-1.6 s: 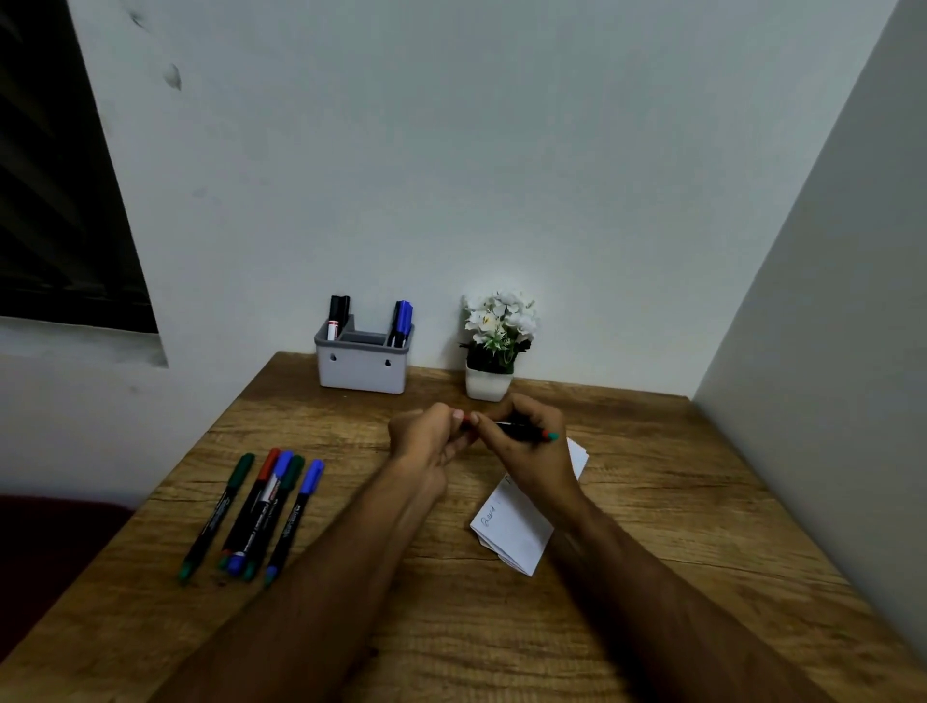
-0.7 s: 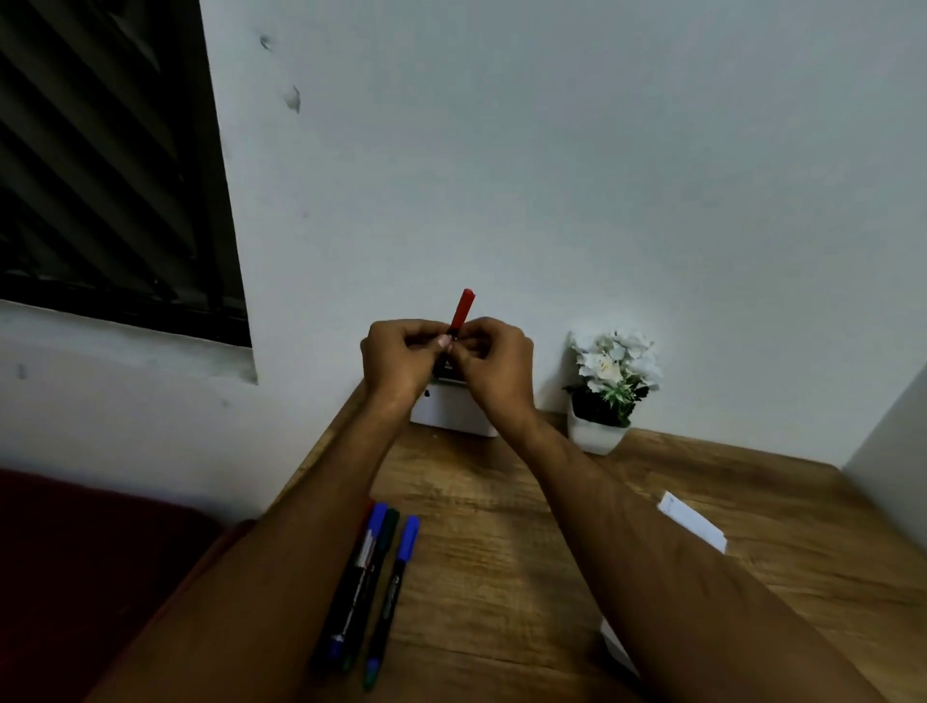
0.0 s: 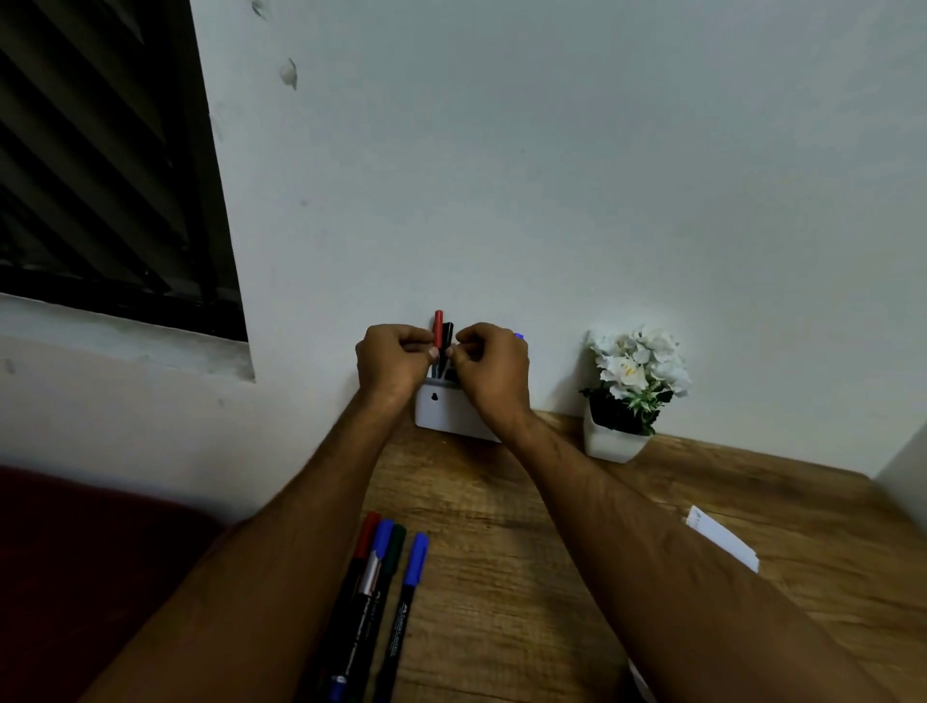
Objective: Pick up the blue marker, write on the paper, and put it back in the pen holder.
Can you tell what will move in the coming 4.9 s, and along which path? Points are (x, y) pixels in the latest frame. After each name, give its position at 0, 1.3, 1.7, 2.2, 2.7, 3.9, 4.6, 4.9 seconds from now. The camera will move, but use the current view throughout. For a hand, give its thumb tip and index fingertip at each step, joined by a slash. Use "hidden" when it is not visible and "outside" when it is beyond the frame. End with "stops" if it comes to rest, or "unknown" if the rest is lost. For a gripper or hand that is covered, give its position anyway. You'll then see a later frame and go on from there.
thin blue marker: (401, 620) (417, 606) (541, 558) (585, 537) (692, 575) (761, 649) (745, 658) (748, 660)
slim blue marker cap: (416, 560) (454, 559) (528, 490) (539, 462) (585, 515) (596, 540) stops
left hand: (434, 351)/(428, 336) (478, 546)/(485, 520) (513, 482)/(530, 462) (532, 456)/(549, 453) (587, 513)/(564, 502) (645, 624)/(665, 606) (642, 622)/(662, 581) (642, 620)/(662, 586)
right hand: (461, 348)/(461, 339) (507, 510)/(505, 508) (532, 507)/(522, 533) (580, 516)/(570, 547) (656, 517)/(646, 540) (696, 650)/(680, 634) (680, 678)/(670, 666) (676, 673)/(672, 674)

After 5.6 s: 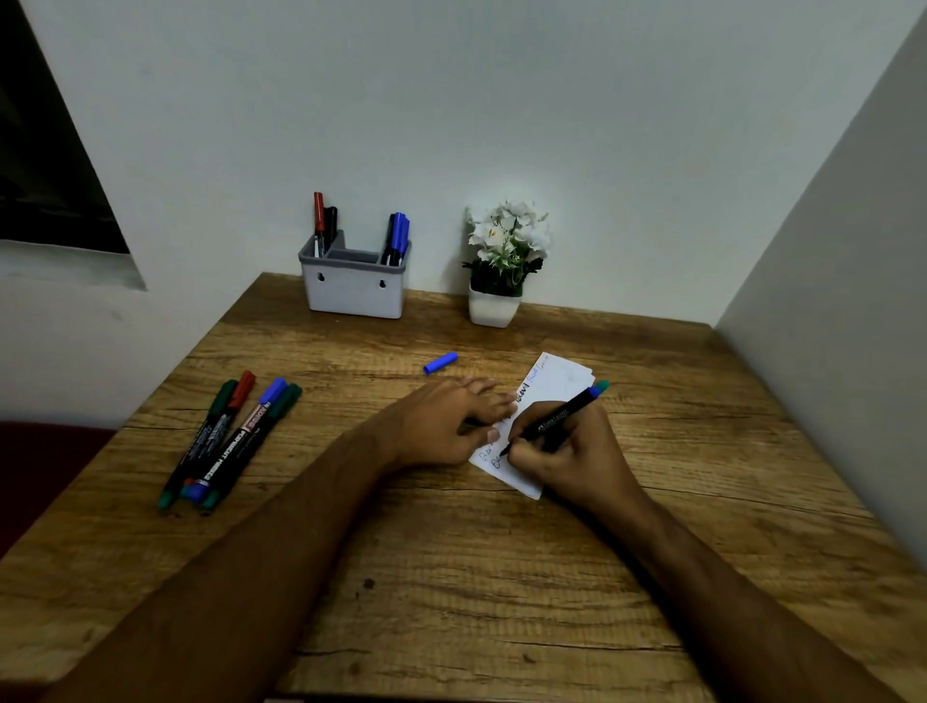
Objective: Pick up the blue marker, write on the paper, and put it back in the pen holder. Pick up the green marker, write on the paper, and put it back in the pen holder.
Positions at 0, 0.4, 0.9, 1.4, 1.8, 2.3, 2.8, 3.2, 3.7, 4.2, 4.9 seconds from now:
thin blue marker: (556, 416) (559, 415) (559, 414) (597, 372) (575, 350) (564, 351) (556, 359) (542, 354) (417, 295) (330, 220) (313, 229)
slim blue marker cap: (440, 362) (440, 362) (440, 362) (440, 362) (455, 349) (460, 341) (486, 344) (498, 337) (390, 258) (329, 184) (310, 208)
left hand: (498, 434)/(511, 408) (496, 434)/(513, 409) (496, 431)/(516, 404) (483, 390)/(497, 361) (451, 350)/(454, 346) (457, 353)/(460, 349) (475, 349)/(480, 343) (484, 351)/(491, 340) (398, 276)/(387, 246) (326, 229)/(319, 212) (308, 234)/(301, 219)
right hand: (516, 445)/(509, 443) (518, 441)/(508, 435) (518, 437)/(509, 433) (555, 382)/(542, 387) (536, 357)/(528, 354) (525, 355)/(522, 349) (524, 348)/(512, 341) (508, 339)/(527, 354) (419, 322)/(422, 285) (334, 239)/(329, 229) (333, 232)/(332, 226)

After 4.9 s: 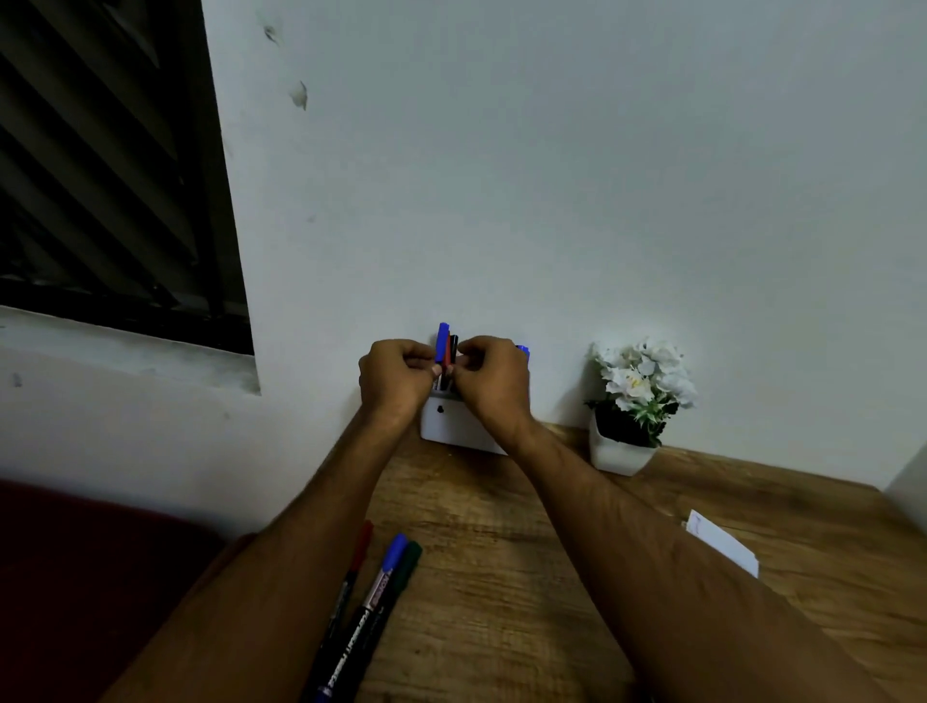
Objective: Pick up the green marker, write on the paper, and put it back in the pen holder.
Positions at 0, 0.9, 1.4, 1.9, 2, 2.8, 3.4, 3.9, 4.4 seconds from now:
green marker: (377, 626) (363, 640) (527, 587) (622, 529) (625, 527) (772, 555) (821, 661) (781, 640) (775, 643)
green marker cap: (407, 562) (476, 525) (515, 503) (588, 484) (589, 483) (602, 540) (591, 546) stops
left hand: (437, 368)/(430, 351) (426, 585)/(423, 538) (533, 501)/(529, 481) (582, 456)/(587, 467) (569, 455)/(584, 464) (596, 527)/(594, 506) (644, 643)/(669, 587) stops
right hand: (462, 366)/(460, 359) (511, 488)/(507, 465) (543, 484)/(534, 495) (602, 497)/(596, 530) (607, 499)/(597, 528) (738, 579)/(719, 539) (734, 649)/(723, 633) (706, 653)/(698, 646) (700, 660)/(688, 651)

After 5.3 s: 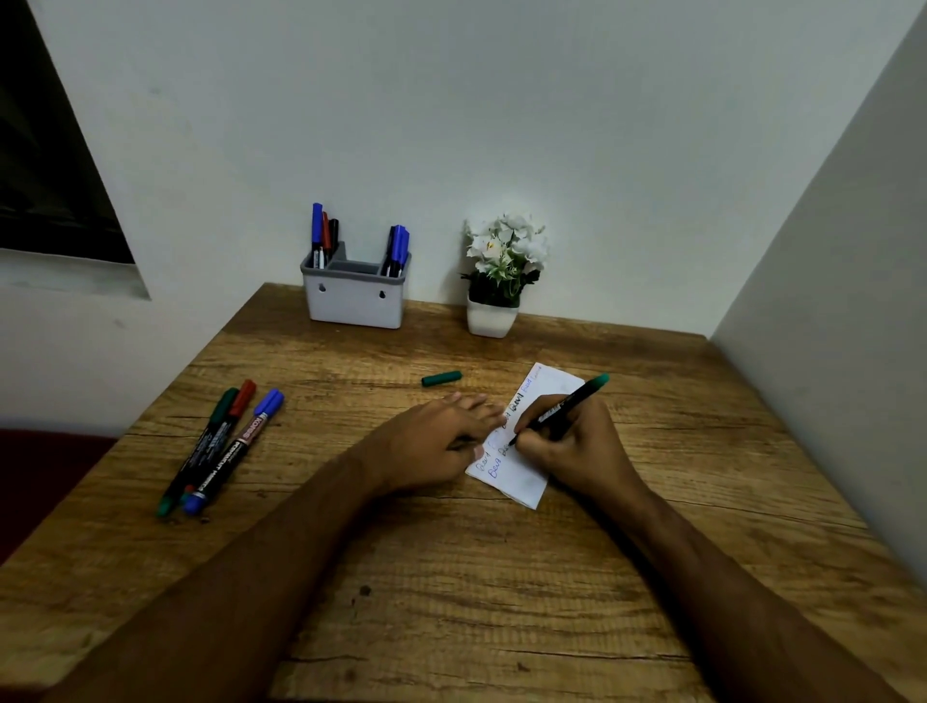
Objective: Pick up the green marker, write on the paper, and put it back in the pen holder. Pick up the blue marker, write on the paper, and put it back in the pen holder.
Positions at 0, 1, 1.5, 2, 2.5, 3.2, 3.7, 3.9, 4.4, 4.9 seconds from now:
green marker: (561, 407) (574, 401) (580, 384) (573, 364) (558, 374) (537, 364) (408, 311) (400, 303) (352, 221) (325, 238)
green marker cap: (442, 378) (442, 378) (442, 378) (458, 371) (467, 345) (487, 345) (386, 276) (388, 250) (358, 189) (321, 218)
left hand: (483, 443)/(507, 409) (483, 442)/(508, 407) (488, 416)/(502, 388) (457, 376)/(467, 364) (458, 341)/(457, 338) (474, 348)/(476, 341) (396, 290)/(383, 264) (393, 268)/(375, 244) (353, 220)/(346, 204) (327, 231)/(313, 222)
right hand: (522, 436)/(513, 431) (536, 421)/(526, 418) (543, 400)/(530, 399) (530, 367)/(530, 360) (524, 363)/(520, 358) (499, 351)/(528, 370) (413, 339)/(418, 309) (399, 314)/(400, 296) (353, 234)/(346, 229) (333, 239)/(329, 235)

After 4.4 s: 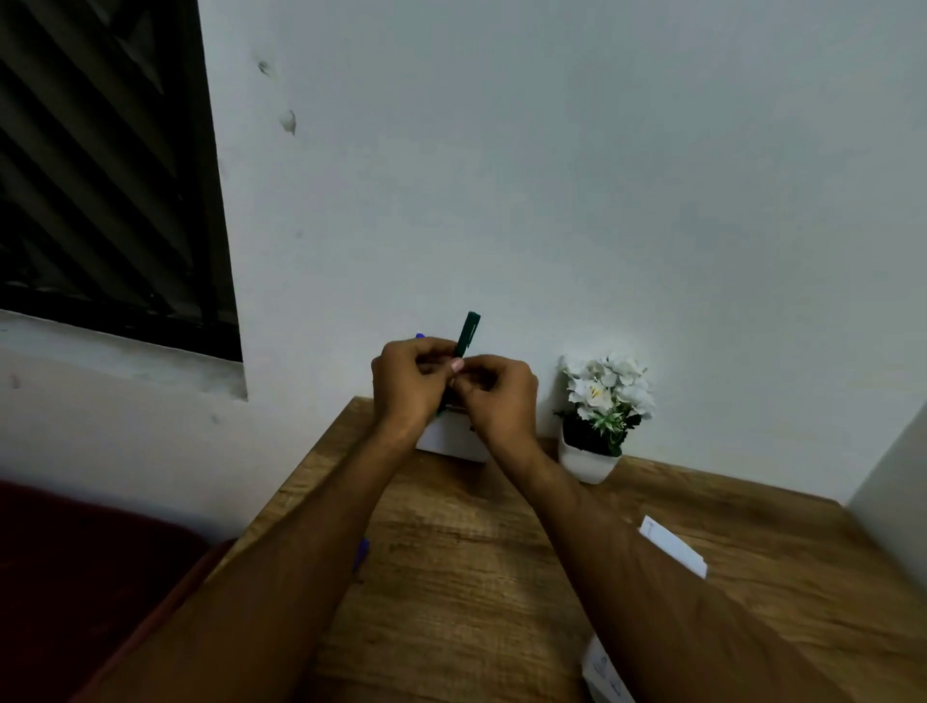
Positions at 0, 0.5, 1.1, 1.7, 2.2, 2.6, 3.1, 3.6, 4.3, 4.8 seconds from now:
green marker: (456, 359) (424, 368) (413, 367) stops
green marker cap: (468, 332) (424, 350) (414, 356) stops
thick blue marker: (362, 552) (362, 552) (362, 552) outside (618, 643) (783, 695) (857, 702) outside (812, 700) (769, 682)
wide blue marker cap: (362, 551) (362, 551) (362, 551) (444, 505) (516, 465) (497, 432) (520, 530) (519, 539) stops
left hand: (459, 362)/(454, 345) (428, 363)/(414, 352) (405, 461)/(394, 445) (407, 531)/(418, 514) (510, 469)/(519, 469) (497, 425)/(491, 422) (541, 537)/(518, 512) (616, 633)/(630, 583) (605, 646)/(626, 582) (605, 647)/(627, 582)
right hand: (456, 373)/(450, 367) (432, 371)/(428, 366) (434, 426)/(430, 410) (455, 505)/(455, 502) (516, 502)/(515, 544) (595, 518)/(576, 542) (653, 538)/(627, 501) (686, 575)/(672, 559) (645, 613)/(640, 609) (635, 619)/(629, 613)

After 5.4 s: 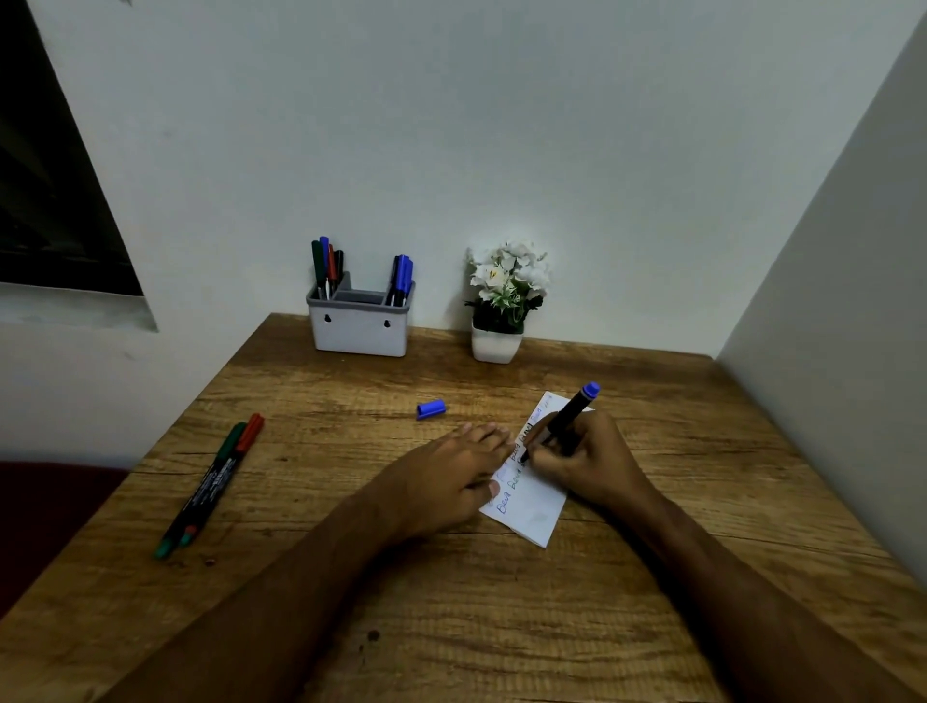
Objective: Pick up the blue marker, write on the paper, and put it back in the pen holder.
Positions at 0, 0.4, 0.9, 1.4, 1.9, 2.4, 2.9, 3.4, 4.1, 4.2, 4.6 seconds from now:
thick blue marker: (563, 419) (566, 416) (571, 409) (576, 406) (591, 400) (591, 384) (565, 376) (550, 397) (548, 385) (547, 382) (495, 362)
wide blue marker cap: (430, 409) (430, 409) (430, 409) (430, 409) (430, 409) (443, 402) (456, 395) (470, 387) (492, 377) (491, 375) (446, 342)
left hand: (502, 476)/(521, 426) (501, 477)/(519, 426) (501, 477)/(518, 427) (502, 476)/(519, 426) (500, 476)/(519, 429) (491, 437)/(500, 403) (428, 411)/(454, 408) (473, 377)/(461, 376) (493, 368)/(480, 371) (492, 366)/(477, 368) (462, 362)/(444, 339)
right hand: (530, 452)/(526, 448) (532, 445)/(529, 441) (539, 439)/(535, 440) (536, 440)/(538, 440) (556, 417)/(552, 424) (550, 393)/(547, 396) (529, 384)/(524, 382) (520, 385)/(508, 375) (522, 366)/(532, 389) (520, 360)/(532, 386) (469, 351)/(480, 358)

